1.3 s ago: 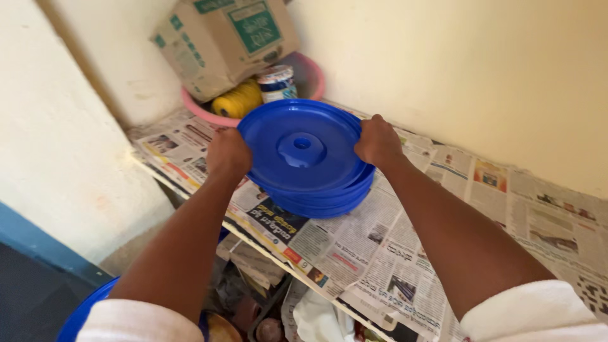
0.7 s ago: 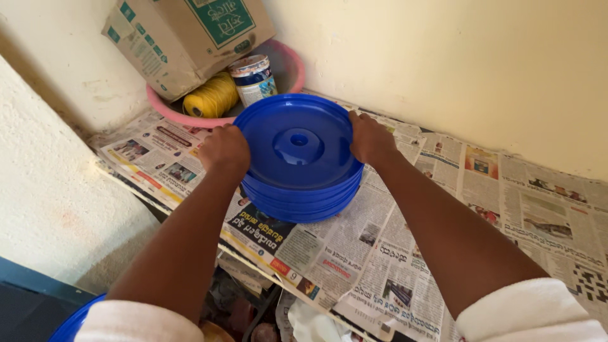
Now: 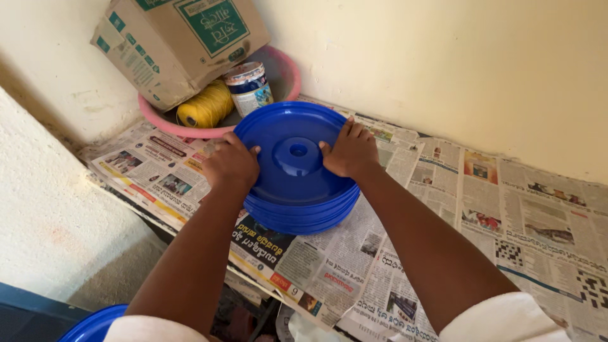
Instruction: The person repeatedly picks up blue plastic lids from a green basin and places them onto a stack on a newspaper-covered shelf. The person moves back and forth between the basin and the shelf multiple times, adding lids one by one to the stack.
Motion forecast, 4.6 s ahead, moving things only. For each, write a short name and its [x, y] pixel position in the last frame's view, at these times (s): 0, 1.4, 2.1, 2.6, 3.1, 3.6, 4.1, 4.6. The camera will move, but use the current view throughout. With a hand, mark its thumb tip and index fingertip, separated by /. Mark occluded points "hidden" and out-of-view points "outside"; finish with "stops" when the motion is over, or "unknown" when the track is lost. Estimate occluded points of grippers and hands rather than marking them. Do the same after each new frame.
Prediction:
blue plastic lid: [95, 326] [95, 326] [95, 326] [95, 326] outside outside outside [3, 257]
left hand: [257, 147]/[221, 137] [246, 144]/[224, 142] [143, 202]/[118, 203] outside outside outside outside outside
right hand: [321, 143]/[353, 117] [298, 174]/[304, 144] [243, 155]/[250, 119] [87, 277]/[93, 247] outside/[139, 323] [139, 336]/[142, 327] [101, 288]/[104, 272] [118, 176]/[139, 170]

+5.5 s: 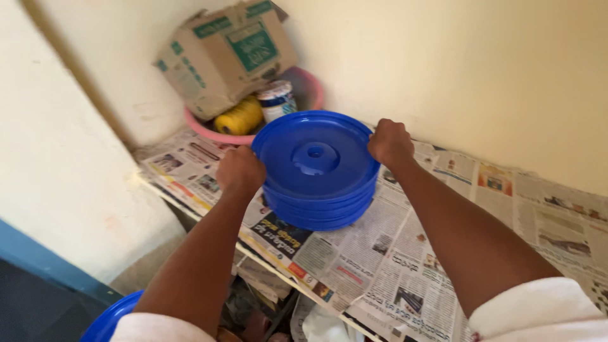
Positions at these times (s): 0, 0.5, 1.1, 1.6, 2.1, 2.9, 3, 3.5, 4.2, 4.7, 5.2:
left hand: [254, 157]/[249, 156] [266, 155]/[261, 154] [279, 144]/[264, 141] [283, 147]/[259, 138] [282, 148]/[257, 140] [299, 155]/[294, 137] [301, 156]/[295, 142] [282, 155]/[278, 120] [173, 191]/[137, 188] [59, 251]/[5, 252] outside
right hand: [369, 136]/[377, 135] [375, 144]/[378, 136] [354, 148]/[364, 123] [344, 145]/[364, 124] [342, 145]/[361, 123] [317, 173]/[327, 136] [317, 172]/[327, 136] [319, 162]/[324, 139] [293, 148]/[304, 128] [182, 181]/[184, 151] [109, 269]/[94, 237]

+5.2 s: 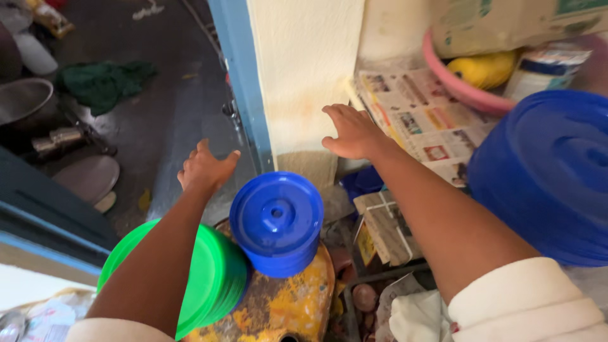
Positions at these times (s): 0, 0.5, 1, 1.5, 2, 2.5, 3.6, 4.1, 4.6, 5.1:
blue plastic lid: [276, 213] [276, 213] [276, 215] [275, 217] [275, 215] [287, 179] [496, 102] [593, 164] [590, 169] [591, 171]
left hand: [238, 154]/[202, 140] [240, 203]/[218, 188] [242, 211]/[225, 200] [224, 214]/[223, 213] [226, 217]/[224, 215] [234, 185]/[230, 180] [423, 76]/[418, 68] [533, 121]/[524, 118] [528, 133]/[514, 125] [534, 129]/[520, 121]
right hand: [327, 141]/[327, 108] [318, 196]/[319, 168] [311, 205]/[319, 196] [313, 204]/[320, 204] [318, 201]/[323, 196] [338, 165]/[345, 162] outside outside outside outside

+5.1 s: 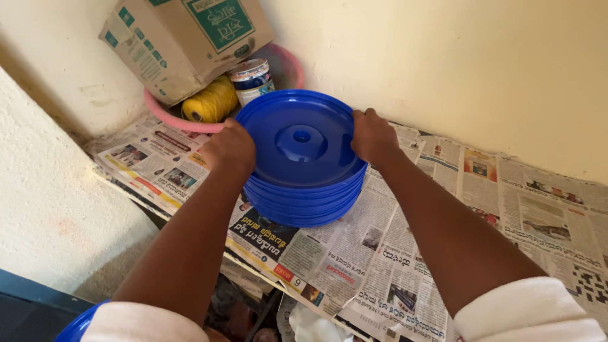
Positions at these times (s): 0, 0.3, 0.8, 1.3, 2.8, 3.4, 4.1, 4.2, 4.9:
blue plastic lid: [301, 139] [304, 137] [304, 137] [302, 136] [317, 132] stops
blue plastic lid: [76, 326] [76, 326] [76, 326] [76, 326] [76, 326] outside outside outside outside
left hand: [239, 134]/[229, 132] [252, 137]/[228, 129] [247, 141]/[225, 125] [250, 136]/[225, 130] outside outside outside outside outside
right hand: [358, 139]/[357, 117] [359, 137]/[360, 110] [306, 136]/[343, 129] [306, 134]/[354, 106] [84, 246]/[98, 231] [133, 309]/[151, 293] [134, 305]/[149, 302] [135, 305]/[151, 304] [110, 268]/[123, 267]

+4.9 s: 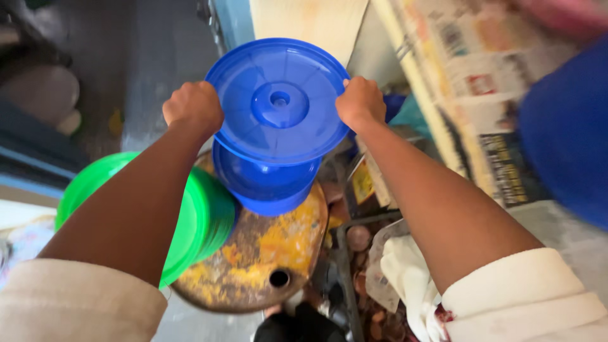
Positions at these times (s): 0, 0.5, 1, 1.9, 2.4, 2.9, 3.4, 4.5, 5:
blue plastic lid: [279, 101] outside outside outside outside outside outside outside outside
left hand: [207, 107]/[205, 102] outside outside outside outside outside outside outside outside
right hand: [346, 84]/[349, 92] outside outside outside outside outside outside outside outside

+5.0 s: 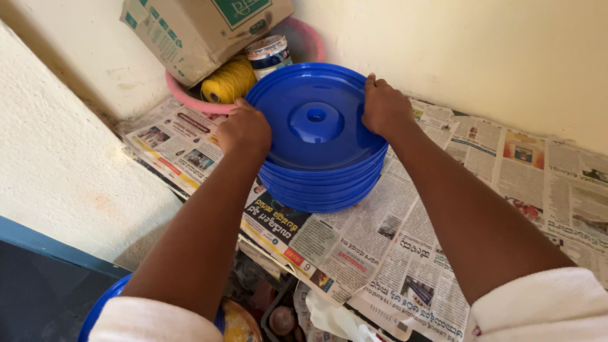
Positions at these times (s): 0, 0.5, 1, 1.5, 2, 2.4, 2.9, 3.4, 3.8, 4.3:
blue plastic lid: [315, 118] [314, 118] [307, 115] [298, 129] stops
blue plastic lid: [105, 306] [105, 306] [105, 306] [105, 306] [105, 306] [105, 306] [112, 340] [121, 337] [117, 337] [109, 341]
left hand: [252, 116]/[233, 101] [263, 116]/[233, 104] [229, 147]/[190, 147] [117, 218]/[78, 223] [37, 312]/outside outside outside outside outside outside
right hand: [371, 112]/[375, 77] [342, 108]/[373, 72] [324, 95]/[332, 85] [180, 140]/[182, 117] [78, 228]/[73, 192] [117, 298]/[113, 264] [158, 303]/[163, 286] [164, 295]/[171, 285] [166, 294]/[168, 290] [162, 295]/[161, 287]

